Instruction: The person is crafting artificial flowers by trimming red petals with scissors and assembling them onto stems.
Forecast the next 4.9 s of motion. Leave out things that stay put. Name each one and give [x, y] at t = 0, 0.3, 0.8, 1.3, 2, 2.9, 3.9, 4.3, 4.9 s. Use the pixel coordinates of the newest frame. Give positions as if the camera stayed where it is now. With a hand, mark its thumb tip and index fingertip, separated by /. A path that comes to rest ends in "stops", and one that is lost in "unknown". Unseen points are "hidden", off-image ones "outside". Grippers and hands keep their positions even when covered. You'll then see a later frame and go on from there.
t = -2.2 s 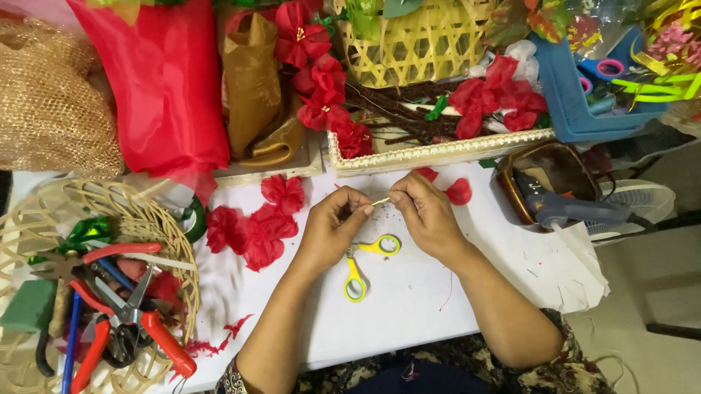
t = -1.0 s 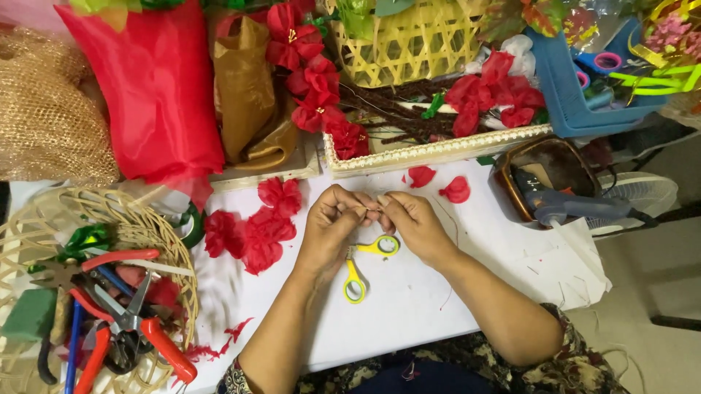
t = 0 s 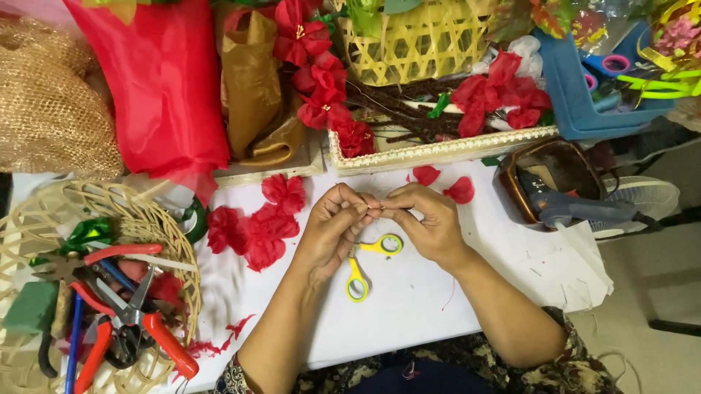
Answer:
left hand: [364, 206]/[362, 205] [370, 209]/[366, 203] [380, 219]/[374, 212] [371, 211]/[375, 207] [381, 220]/[383, 216] [377, 208]/[376, 203] [381, 206]/[378, 209] [379, 210]/[375, 211] [383, 221]/[383, 220]
right hand: [381, 211]/[382, 204] [386, 201]/[384, 203] [394, 198]/[397, 206] [388, 198]/[388, 207] [389, 194]/[392, 205] [383, 194]/[381, 206] [382, 199]/[384, 199] [380, 202]/[383, 197] [382, 215]/[376, 207]

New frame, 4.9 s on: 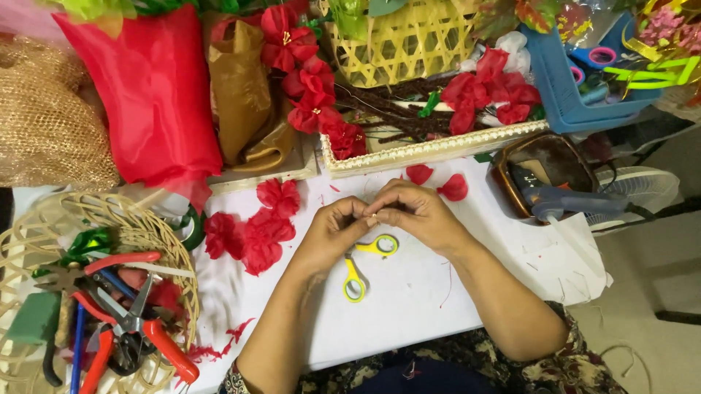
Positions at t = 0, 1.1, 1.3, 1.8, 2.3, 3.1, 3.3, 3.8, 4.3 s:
right hand: [375, 216]/[369, 208] [380, 201]/[380, 201] [376, 205]/[376, 204] [380, 203]/[378, 204] [382, 204]/[384, 208] [374, 210]/[374, 212] [380, 209]/[380, 211] [382, 211]/[384, 213] [373, 213]/[368, 211]

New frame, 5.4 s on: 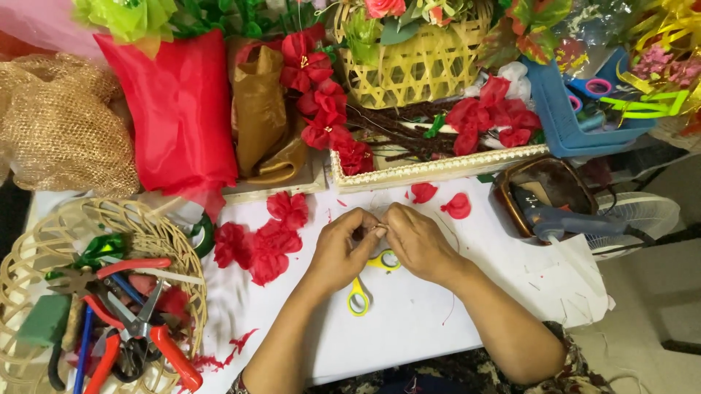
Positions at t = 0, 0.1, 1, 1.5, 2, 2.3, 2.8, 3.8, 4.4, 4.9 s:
right hand: [388, 229]/[389, 232] [389, 227]/[388, 229] [385, 226]/[381, 223] [386, 224]/[385, 224] [387, 225]/[386, 228] [387, 226]/[387, 230] [386, 226]/[389, 231] [386, 227]/[386, 226] [379, 231]/[376, 220] [384, 225]/[383, 220]

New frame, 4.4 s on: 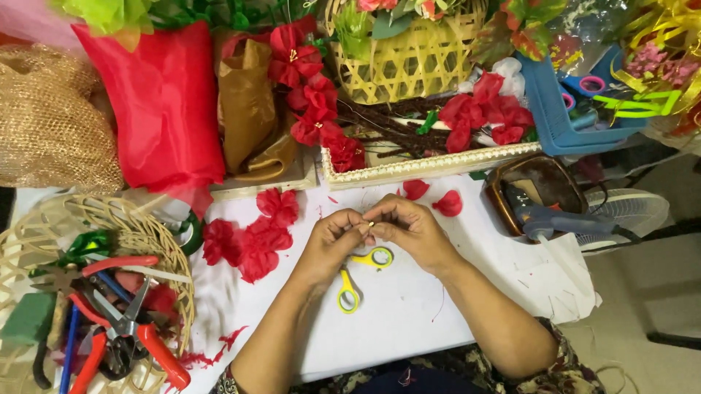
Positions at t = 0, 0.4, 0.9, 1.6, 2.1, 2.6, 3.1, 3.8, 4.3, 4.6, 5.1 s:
small bundle of pale gold stamen threads: [370, 223] [368, 221] [367, 211] [368, 220] [365, 221] [367, 217] [363, 219] hidden hidden hidden [325, 204]
red fabric flower: [277, 206] [277, 206] [277, 206] [304, 199] [360, 214] [360, 210] [361, 212] [360, 214] [356, 212] [351, 213] [321, 202]
left hand: [366, 229]/[371, 229] [373, 226]/[374, 229] [342, 207]/[344, 203] [299, 200]/[287, 205] [361, 220]/[356, 205] [360, 221]/[356, 197] [360, 222]/[361, 201] [363, 224]/[362, 209] [354, 223]/[358, 213] [350, 223]/[356, 212] [316, 205]/[318, 194]
right hand: [370, 228]/[367, 217] [376, 222]/[375, 216] [382, 211]/[382, 213] [376, 217]/[374, 214] [368, 221]/[369, 216] [373, 214]/[371, 213] [367, 217]/[365, 217] [365, 220]/[365, 217] [364, 219]/[359, 218] [361, 221]/[355, 219] [350, 268]/[348, 249]

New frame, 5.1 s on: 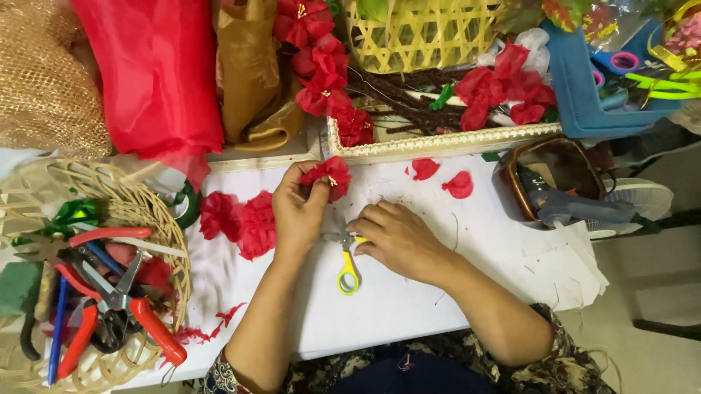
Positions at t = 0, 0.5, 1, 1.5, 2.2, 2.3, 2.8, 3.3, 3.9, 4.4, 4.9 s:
small bundle of pale gold stamen threads: [332, 181] [327, 177] [351, 187] [362, 192] [364, 192] [364, 192] [361, 190] [365, 190] [358, 186] stops
red fabric flower: [328, 178] [323, 174] [346, 182] [359, 186] stops
small yellow-handled scissors: [348, 248] [399, 234] [411, 212] [400, 207] [404, 203] [404, 202] [394, 211] [403, 198] [399, 210] [401, 206] [403, 203]
left hand: [322, 181]/[325, 170] [320, 177]/[319, 167] [342, 187]/[339, 171] [354, 192]/[354, 177] [356, 191]/[356, 177] [357, 191]/[356, 177] [359, 195]/[358, 179] [358, 190]/[359, 178] [352, 187]/[352, 177] [356, 186]/[355, 178] [358, 186]/[357, 177]
right hand: [355, 249]/[354, 229] [381, 225]/[367, 223] [392, 204]/[388, 187] [384, 201]/[376, 195] [385, 199]/[377, 193] [386, 198]/[377, 192] [378, 201]/[372, 193] [384, 193]/[373, 185] [382, 207]/[370, 200] [384, 205]/[373, 196] [387, 199]/[375, 188]

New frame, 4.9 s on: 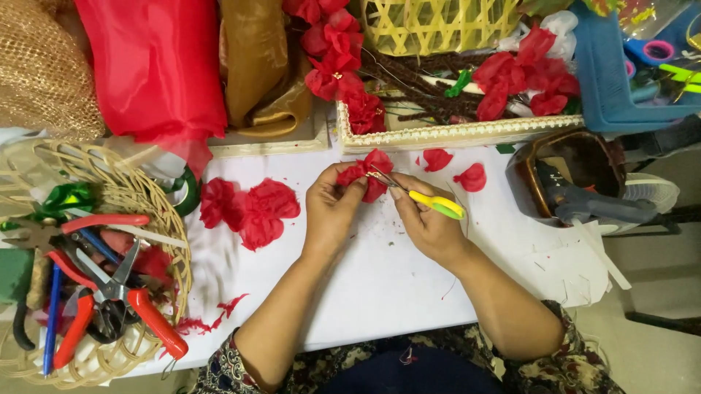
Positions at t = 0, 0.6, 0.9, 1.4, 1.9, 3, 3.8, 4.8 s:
small yellow-handled scissors: [417, 197] [410, 200] [397, 213] [398, 211] [388, 219] [385, 219] [405, 199] [405, 204]
right hand: [399, 192]/[386, 180] [392, 191]/[384, 183] [382, 199]/[374, 187] [380, 199]/[376, 187] [375, 198]/[374, 191] [377, 195]/[371, 185] [384, 184]/[375, 177] [385, 191]/[376, 180]

